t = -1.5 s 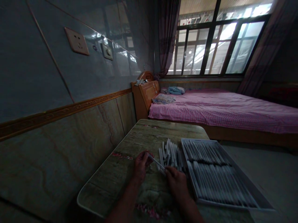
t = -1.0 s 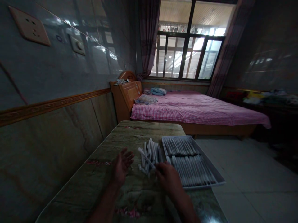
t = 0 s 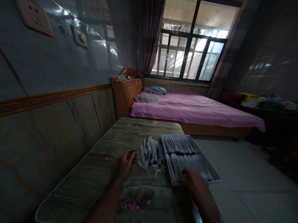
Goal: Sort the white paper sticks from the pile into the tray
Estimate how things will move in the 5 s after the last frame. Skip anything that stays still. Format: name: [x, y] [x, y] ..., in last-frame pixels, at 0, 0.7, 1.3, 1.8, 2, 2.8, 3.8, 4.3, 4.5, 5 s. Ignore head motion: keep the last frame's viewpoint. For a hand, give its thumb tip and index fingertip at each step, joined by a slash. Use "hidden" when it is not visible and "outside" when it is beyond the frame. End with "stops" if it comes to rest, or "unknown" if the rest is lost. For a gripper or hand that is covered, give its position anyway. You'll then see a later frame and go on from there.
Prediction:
white pen-like stick: hidden hidden [140, 160] [133, 152] [134, 152] [132, 151] [129, 152] [128, 152] [129, 154] [136, 155]
left hand: [137, 152]/[135, 151] [137, 156]/[138, 154] [140, 155]/[142, 157] [134, 152]/[134, 152] [135, 152]/[135, 152] [135, 152]/[134, 151] [130, 150]/[128, 152] [130, 150]/[128, 153] [130, 150]/[128, 153] [137, 152]/[135, 154]
right hand: [184, 174]/[184, 176] [149, 168]/[147, 164] [147, 171]/[143, 159] [159, 158]/[159, 159] [158, 159]/[159, 160] [158, 160]/[158, 161] [152, 172]/[147, 171] [151, 172]/[146, 172] [151, 172]/[146, 171] [151, 163]/[146, 162]

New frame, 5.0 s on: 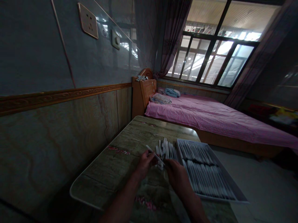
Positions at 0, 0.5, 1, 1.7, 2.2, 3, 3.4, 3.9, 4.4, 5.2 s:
white pen-like stick: [155, 155] [147, 151] [148, 152] [150, 152] [153, 153] [158, 155] stops
left hand: [155, 152]/[153, 153] [146, 150]/[147, 150] [149, 151]/[149, 150] [151, 152]/[149, 151] [155, 153]/[152, 152] [158, 155]/[154, 154] [159, 155]/[154, 154] stops
right hand: [169, 166]/[164, 164] [167, 167]/[164, 167] [171, 167]/[169, 169] [168, 161]/[166, 161] [169, 160]/[167, 159] [168, 160]/[167, 159] [169, 161]/[167, 161] [168, 163]/[166, 161] [168, 163]/[165, 165] [169, 162]/[167, 168]

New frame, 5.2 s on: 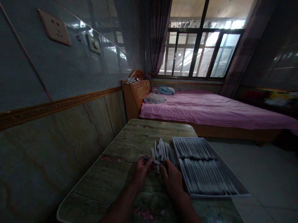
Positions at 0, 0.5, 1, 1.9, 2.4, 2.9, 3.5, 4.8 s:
white pen-like stick: [151, 160] [152, 161] [152, 161] [155, 168] [152, 165] [148, 163] [149, 161] [150, 161]
left hand: [153, 160]/[150, 159] [154, 160]/[150, 159] [154, 161]/[151, 159] [154, 173]/[158, 171] [152, 163]/[151, 163] [137, 153]/[136, 151] [139, 154]/[137, 152] [142, 155]/[140, 151]
right hand: [164, 164]/[163, 170] [163, 166]/[162, 172] [163, 166]/[162, 173] [173, 161]/[169, 161] [171, 161]/[167, 161] [160, 170]/[157, 167] stops

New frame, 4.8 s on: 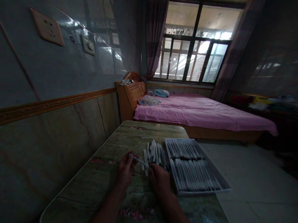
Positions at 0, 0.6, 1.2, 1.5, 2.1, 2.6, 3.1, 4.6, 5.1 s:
white pen-like stick: [141, 162] [182, 171] [190, 178] hidden hidden hidden hidden hidden hidden
white pen-like stick: hidden hidden hidden hidden hidden hidden [143, 164] [136, 159] [137, 162]
left hand: [133, 156]/[132, 152] [133, 154]/[133, 152] [136, 156]/[136, 153] [138, 156]/[138, 154] [140, 158]/[141, 157] [141, 160]/[142, 159] [141, 161]/[144, 160] [133, 153]/[134, 155] [139, 158]/[143, 158]
right hand: [152, 169]/[148, 168] [184, 173]/[182, 177] [193, 180]/[195, 187] [191, 178]/[189, 181] [154, 177]/[152, 175] [157, 174]/[154, 169] [160, 173]/[157, 172] [149, 150]/[148, 149] [146, 169]/[144, 165]

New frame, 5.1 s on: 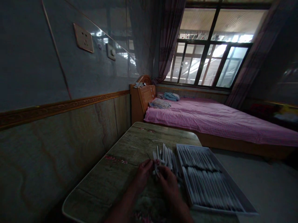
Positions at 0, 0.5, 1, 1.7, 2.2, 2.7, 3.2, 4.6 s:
white pen-like stick: [150, 164] [153, 163] [152, 162] [152, 161] [152, 162] [155, 164] [156, 165] [160, 169]
thin dark pen refill: [157, 166] [157, 164] [167, 161] [169, 162] [168, 163] [164, 163] hidden hidden
left hand: [153, 160]/[155, 161] [157, 164]/[157, 165] [157, 165]/[155, 160] [155, 166]/[155, 161] [152, 166]/[154, 162] [155, 168]/[157, 165] [155, 167]/[157, 165] [157, 170]/[161, 169]
right hand: [159, 173]/[156, 169] [162, 174]/[158, 170] [183, 165]/[178, 166] [184, 165]/[180, 167] [183, 165]/[179, 167] [173, 168]/[169, 163] [167, 173]/[164, 173] [169, 170]/[166, 171]

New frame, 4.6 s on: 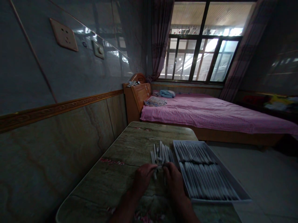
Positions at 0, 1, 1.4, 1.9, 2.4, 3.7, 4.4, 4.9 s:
white pen-like stick: [157, 167] [157, 169] [157, 169] [159, 169] [169, 167] [150, 160] stops
left hand: [154, 169]/[158, 167] [155, 170]/[159, 169] [155, 170]/[159, 170] [155, 171]/[158, 168] [158, 159]/[161, 156] [142, 152]/[140, 151] [146, 153]/[144, 151] [144, 151]/[145, 148]
right hand: [165, 167]/[163, 168] [166, 168]/[163, 173] [165, 169]/[162, 173] [163, 168]/[162, 175] [175, 162]/[171, 165] [160, 172]/[156, 167] [160, 173]/[156, 168] [160, 172]/[156, 170]

